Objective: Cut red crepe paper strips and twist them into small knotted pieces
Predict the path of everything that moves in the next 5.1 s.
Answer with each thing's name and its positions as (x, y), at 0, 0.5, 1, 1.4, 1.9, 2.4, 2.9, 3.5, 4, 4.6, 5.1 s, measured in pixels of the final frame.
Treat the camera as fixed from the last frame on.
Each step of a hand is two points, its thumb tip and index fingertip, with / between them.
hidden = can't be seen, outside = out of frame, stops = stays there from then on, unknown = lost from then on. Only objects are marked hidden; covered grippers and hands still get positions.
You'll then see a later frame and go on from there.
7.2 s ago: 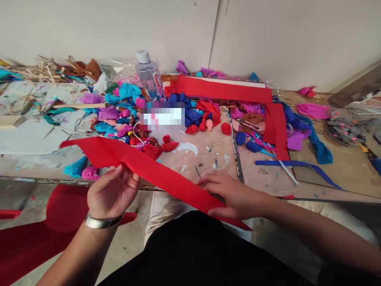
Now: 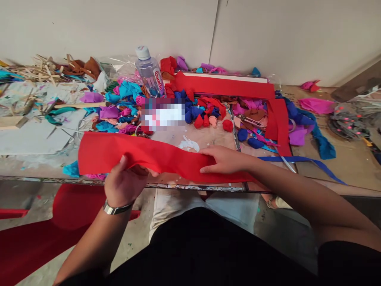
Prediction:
long red crepe paper strip: (167, 158) (159, 164) (154, 162) (158, 164) (156, 163) (155, 160) (156, 156) (155, 160) (152, 160) (151, 162) (155, 161)
left hand: (125, 155)/(127, 152) (100, 168)/(93, 174) (87, 167)/(73, 159) (88, 172)/(91, 161) (93, 169)/(87, 157) (216, 172)/(214, 162) (221, 174)/(220, 157) (223, 178)/(220, 156) (222, 179)/(220, 161) stops
right hand: (200, 171)/(199, 163) (210, 156)/(213, 156) (209, 149)/(209, 147) (212, 151)/(209, 146) (212, 150)/(209, 144) (211, 147)/(210, 142) (221, 142)/(214, 141) (222, 143)/(215, 141) (225, 143)/(220, 138) (219, 148)/(217, 146) (223, 146)/(218, 146)

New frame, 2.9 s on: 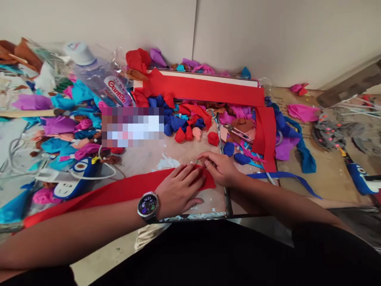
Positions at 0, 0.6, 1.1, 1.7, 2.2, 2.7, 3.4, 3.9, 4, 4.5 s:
long red crepe paper strip: (126, 189) (127, 189) (122, 192) (121, 194) (126, 192) stops
right hand: (205, 162)/(198, 160) (207, 162)/(199, 160) (209, 163)/(205, 158) (203, 171)/(201, 167) (208, 167)/(203, 166) (204, 172)/(201, 167) (203, 172)/(201, 166) stops

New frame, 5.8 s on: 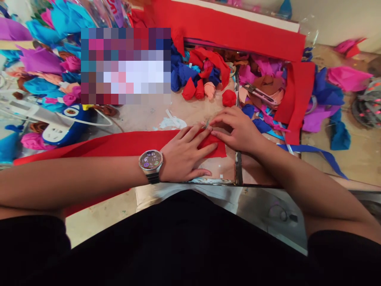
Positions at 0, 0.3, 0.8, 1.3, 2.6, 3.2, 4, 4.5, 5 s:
left hand: (212, 174)/(216, 145) (211, 175)/(216, 145) (213, 174)/(215, 138) (212, 172)/(213, 138) (213, 170)/(212, 138) stops
right hand: (211, 133)/(210, 127) (211, 133)/(210, 126) (211, 134)/(210, 126) (211, 134)/(210, 126) (218, 139)/(216, 138) (219, 138)/(217, 137) (220, 135)/(215, 136) (218, 138)/(214, 136) (218, 138)/(214, 136)

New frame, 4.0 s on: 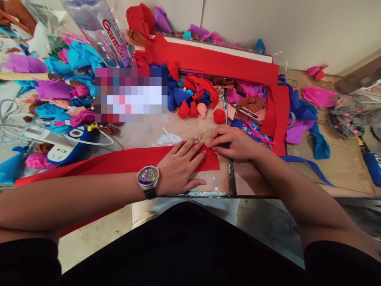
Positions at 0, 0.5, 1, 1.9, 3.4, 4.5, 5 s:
long red crepe paper strip: (122, 161) (123, 162) (121, 161) (123, 161) (124, 161) (129, 160) (131, 161)
right hand: (212, 150)/(208, 150) (211, 152)/(207, 151) (211, 153)/(207, 151) (218, 148)/(207, 151) (222, 148)/(211, 153) (222, 148)/(222, 157) (219, 149)/(217, 156)

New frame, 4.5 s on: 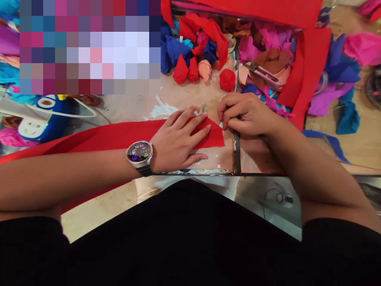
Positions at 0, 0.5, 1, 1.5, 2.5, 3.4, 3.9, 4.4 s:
right hand: (228, 121)/(227, 132) (225, 122)/(222, 131) (218, 124)/(208, 120) (216, 127)/(208, 120) (216, 129)/(205, 118) (217, 131)/(209, 124) (216, 130)/(209, 123) (214, 130)/(211, 127)

